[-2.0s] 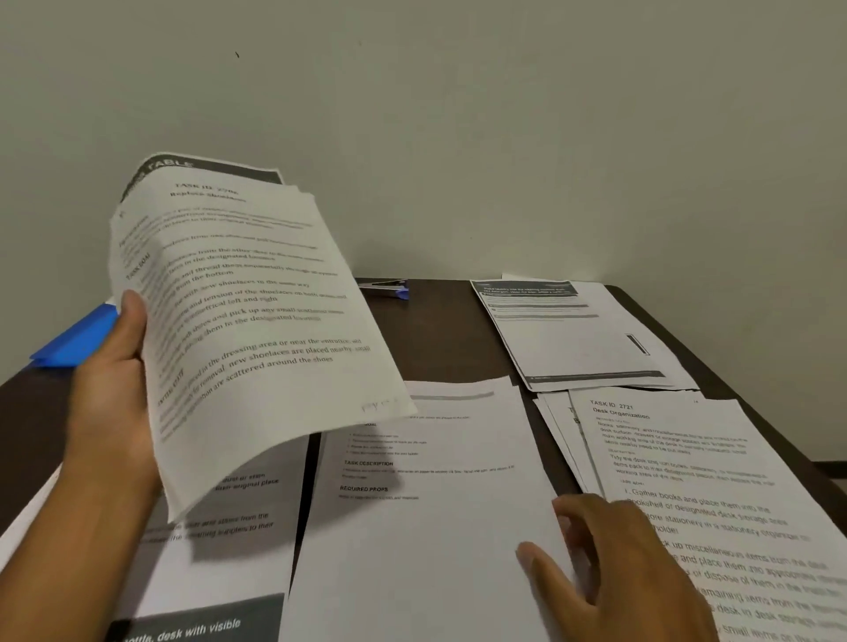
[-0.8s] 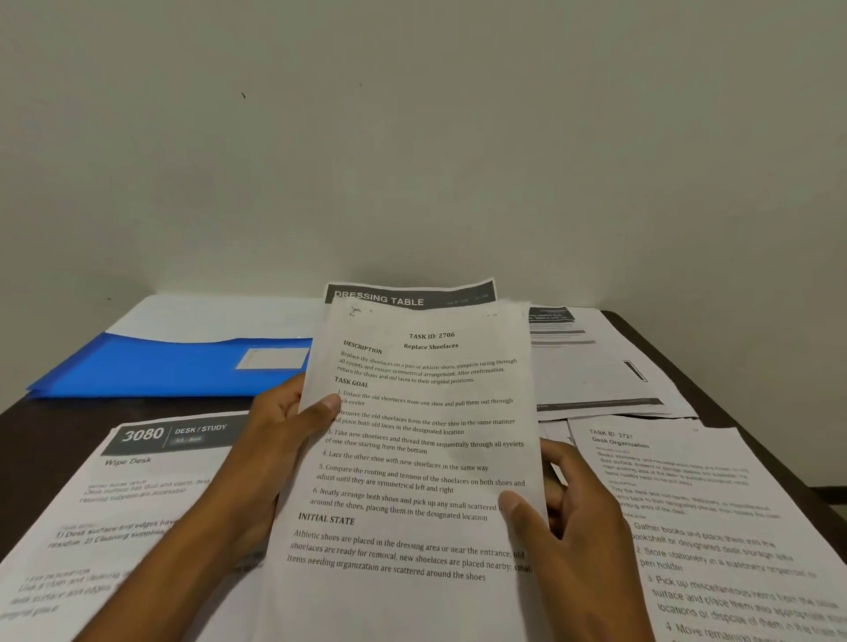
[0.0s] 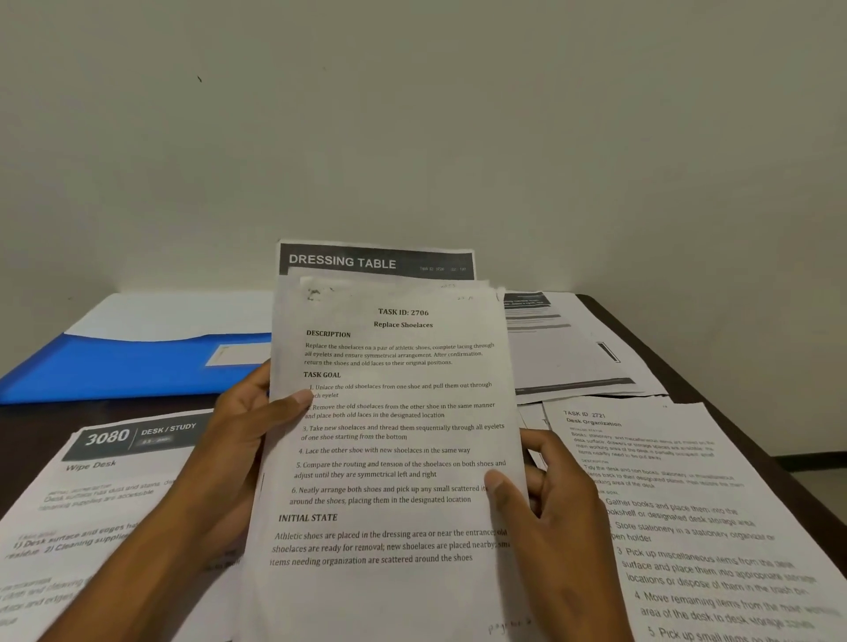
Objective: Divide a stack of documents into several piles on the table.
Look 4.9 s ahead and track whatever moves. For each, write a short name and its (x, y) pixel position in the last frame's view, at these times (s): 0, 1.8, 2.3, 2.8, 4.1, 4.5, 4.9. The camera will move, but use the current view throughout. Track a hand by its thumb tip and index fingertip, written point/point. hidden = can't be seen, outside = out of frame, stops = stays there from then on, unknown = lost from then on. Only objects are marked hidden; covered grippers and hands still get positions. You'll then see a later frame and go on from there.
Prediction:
Replace Shoelaces printed sheet: (394, 450) (691, 506) (684, 545) (769, 569) hidden hidden hidden
Bed Linen Organization printed sheet: hidden hidden hidden (424, 442) (633, 473) (657, 520) (640, 494)
Dressing Table sheet with dark bands: (377, 262) hidden hidden (379, 258) (358, 242) (359, 239) (353, 234)
right hand: (490, 477)/(491, 447) (799, 505)/(791, 515) (765, 542)/(792, 528) (517, 442)/(531, 423) (739, 470)/(747, 476) (756, 578)/(780, 570) (620, 442)/(626, 432)

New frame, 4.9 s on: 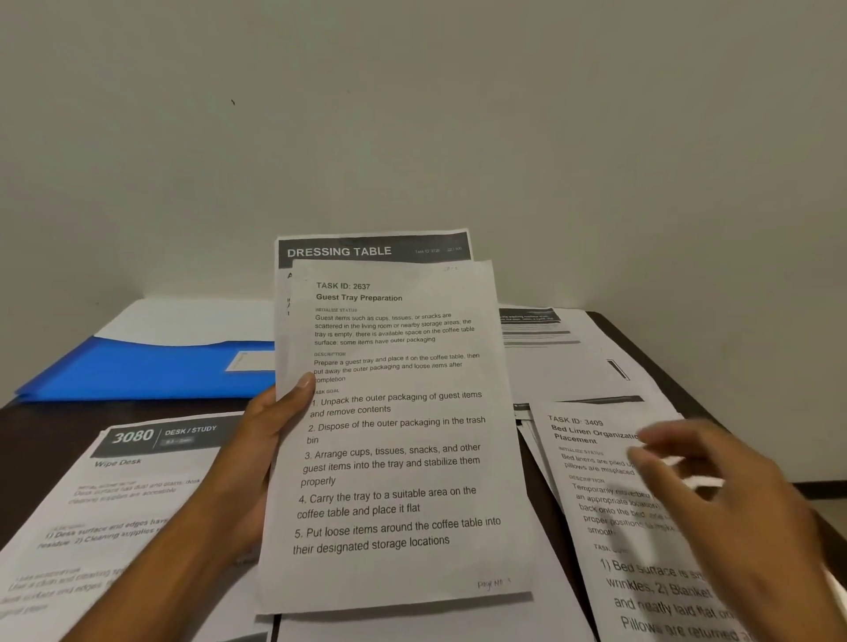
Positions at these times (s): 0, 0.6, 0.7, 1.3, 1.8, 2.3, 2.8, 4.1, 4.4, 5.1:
Guest Tray Preparation printed sheet: (394, 424) (399, 423) (400, 422) (405, 426) (403, 428) (399, 432) (407, 438) hidden (653, 499) (630, 497)
Dressing Table sheet with dark bands: (373, 249) (373, 243) (373, 243) (379, 245) (374, 247) (378, 253) (385, 259) hidden (379, 379) (380, 386)
right hand: (627, 456)/(633, 446) (488, 375)/(503, 381) (491, 376)/(503, 385) (496, 378)/(504, 391) (498, 387)/(497, 400) (486, 433)/(486, 433) (494, 439)/(489, 437) unknown

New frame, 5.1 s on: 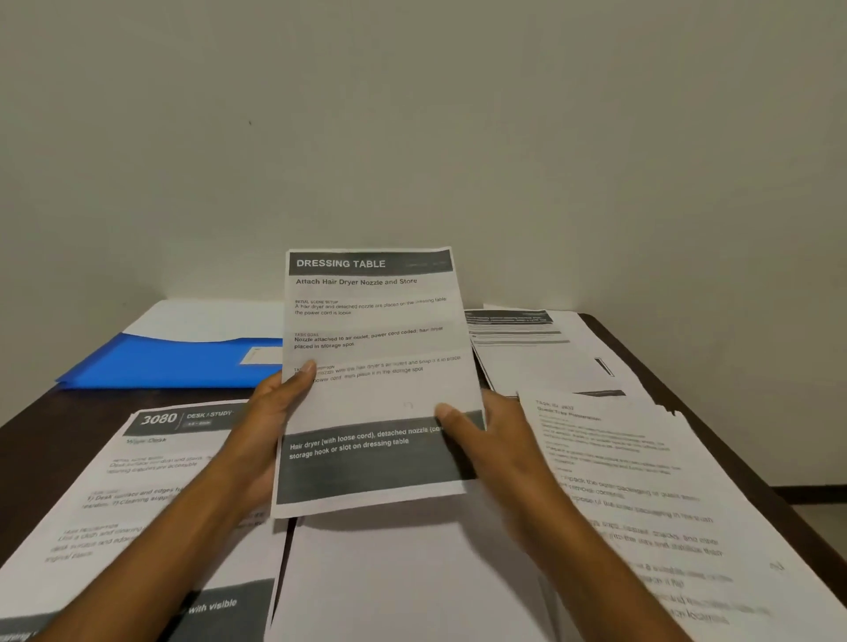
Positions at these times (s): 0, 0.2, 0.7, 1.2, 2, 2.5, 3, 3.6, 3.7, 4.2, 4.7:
Dressing Table sheet with dark bands: (379, 373) (442, 317) (532, 335) (541, 348) (563, 344) (588, 258) (590, 268) (577, 265) (572, 272) (562, 337) (571, 342)
stack of dark-banded documents: (543, 352) (543, 352) (543, 352) (543, 352) (569, 345) (602, 262) (595, 268) (583, 265) (577, 271) (566, 337) (574, 341)
left hand: (316, 364)/(336, 360) (317, 343)/(333, 340) (326, 470)/(332, 419) (473, 378)/(471, 357) (496, 356)/(499, 341) (511, 294)/(510, 284) (518, 304)/(515, 299) (507, 310)/(515, 305) (506, 312)/(515, 306) (509, 361)/(511, 347) (538, 368)/(531, 355)
right hand: (441, 405)/(439, 404) (495, 353)/(496, 346) (582, 357)/(603, 358) (608, 350)/(624, 352) (612, 360)/(613, 353) (625, 319)/(636, 313) (607, 334)/(620, 326) (619, 335)/(620, 332) (622, 330)/(626, 328) (621, 360)/(624, 351) (631, 370)/(631, 371)

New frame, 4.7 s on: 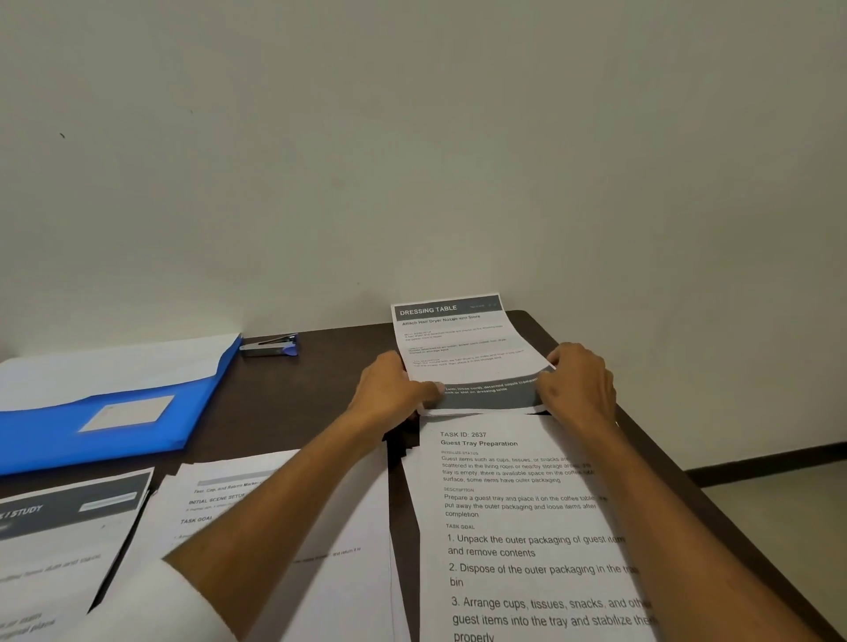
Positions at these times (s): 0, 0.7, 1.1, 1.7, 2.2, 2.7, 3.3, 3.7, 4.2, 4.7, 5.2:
Guest Tray Preparation printed sheet: (523, 523) (523, 523) (523, 523) (523, 523) (523, 523) (585, 592) (621, 348) (608, 377) (600, 487) (563, 536) (557, 528)
Dressing Table sheet with dark bands: (470, 353) (469, 356) (471, 358) (460, 337) stops
stack of dark-banded documents: (470, 353) (469, 356) (470, 358) (460, 337) stops
stack of plain text documents: (523, 523) (523, 523) (523, 523) (523, 523) (597, 593) (585, 592) (608, 349) (608, 378) (600, 488) (563, 536) (557, 528)
left hand: (441, 388)/(428, 375) (452, 422)/(442, 387) (429, 429)/(434, 370) (426, 581)/(454, 419) (454, 615)/(467, 441) (453, 639)/(468, 454) (456, 331)/(464, 305) (476, 395)/(496, 376) (461, 378)/(503, 381) (426, 422)/(448, 384) (432, 427)/(440, 389)
right hand: (553, 374)/(554, 375) (561, 376)/(554, 373) (563, 360)/(568, 356) (650, 530)/(651, 486) (636, 528)/(650, 461) (632, 525)/(670, 554) (791, 355)/(785, 321) (690, 476)/(709, 432) (720, 482)/(694, 443) (648, 512)/(619, 485) (609, 442)/(600, 420)

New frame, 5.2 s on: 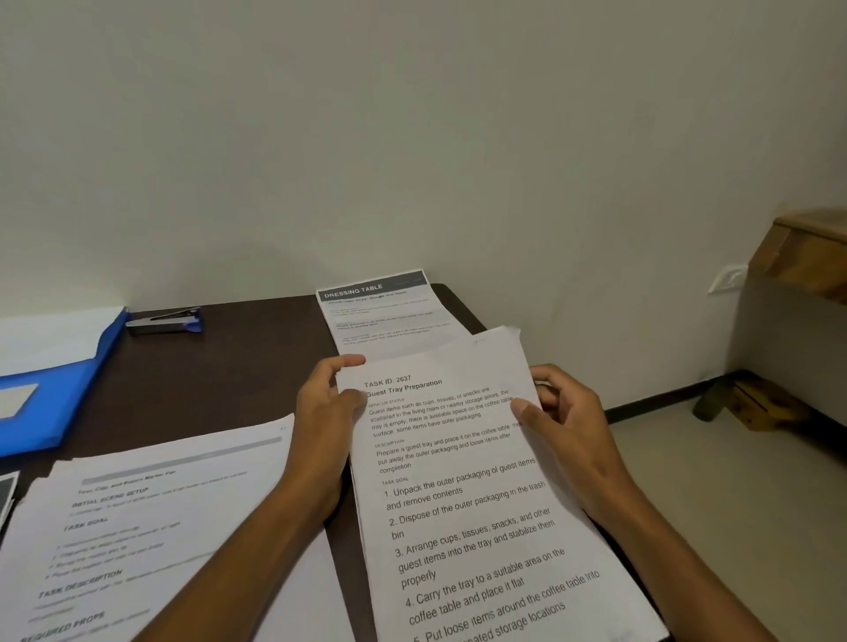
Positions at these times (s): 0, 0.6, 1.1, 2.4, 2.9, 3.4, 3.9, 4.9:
Guest Tray Preparation printed sheet: (474, 483) (463, 482) (462, 482) (461, 473) (459, 482) (459, 474) (452, 469) (456, 419)
stack of plain text documents: (474, 483) (463, 485) (462, 484) (462, 475) (461, 485) (461, 477) (455, 471) (458, 427)
left hand: (358, 402)/(366, 365) (360, 404)/(357, 366) (360, 400)/(357, 363) (360, 405)/(366, 361) (357, 407)/(362, 367) (357, 407)/(360, 370) (354, 392)/(347, 353) (369, 386)/(390, 365)
right hand: (518, 405)/(511, 386) (519, 401)/(526, 387) (521, 400)/(527, 400) (543, 384)/(515, 403) (505, 418)/(519, 448) (520, 406)/(525, 386) (519, 397)/(522, 393) (538, 394)/(539, 376)

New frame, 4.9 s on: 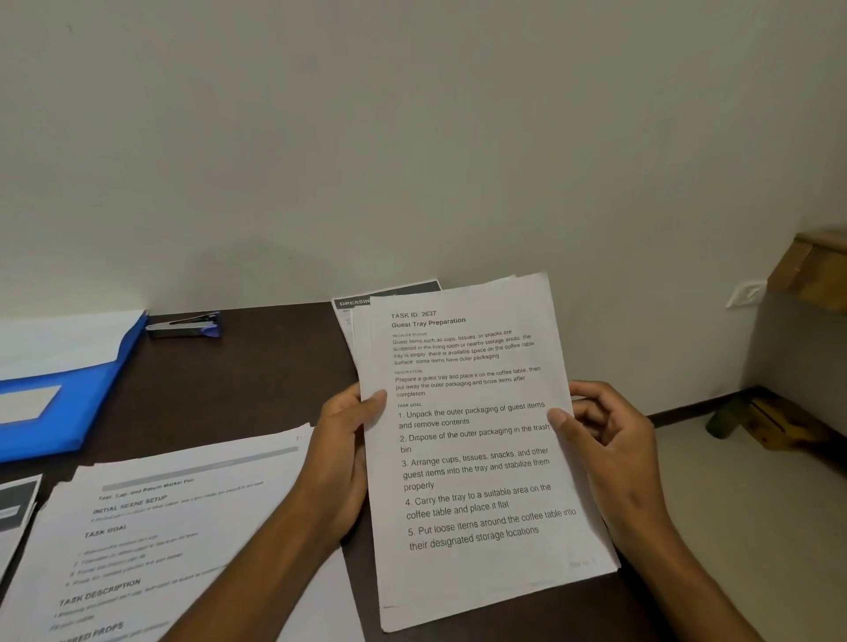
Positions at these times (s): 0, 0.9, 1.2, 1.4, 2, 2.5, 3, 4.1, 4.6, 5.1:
Replace Shoelaces printed sheet: hidden hidden hidden hidden hidden (400, 408) (661, 256) (583, 254) (709, 261) (504, 243)
Bed Linen Organization printed sheet: hidden (471, 437) (473, 439) (468, 432) (467, 436) (504, 424) (720, 369) (660, 360) (742, 383) (651, 362)
Guest Tray Preparation printed sheet: (474, 437) (602, 365) (583, 361) (571, 368) (550, 295) hidden hidden (520, 284) (528, 306) (538, 332)
right hand: (557, 413)/(558, 393) (622, 400)/(616, 396) (590, 400)/(581, 392) (591, 401)/(583, 393) (561, 407)/(571, 378) (595, 396)/(586, 383) (781, 435)/(768, 425) (736, 399)/(724, 395) outside (715, 357)/(696, 362)

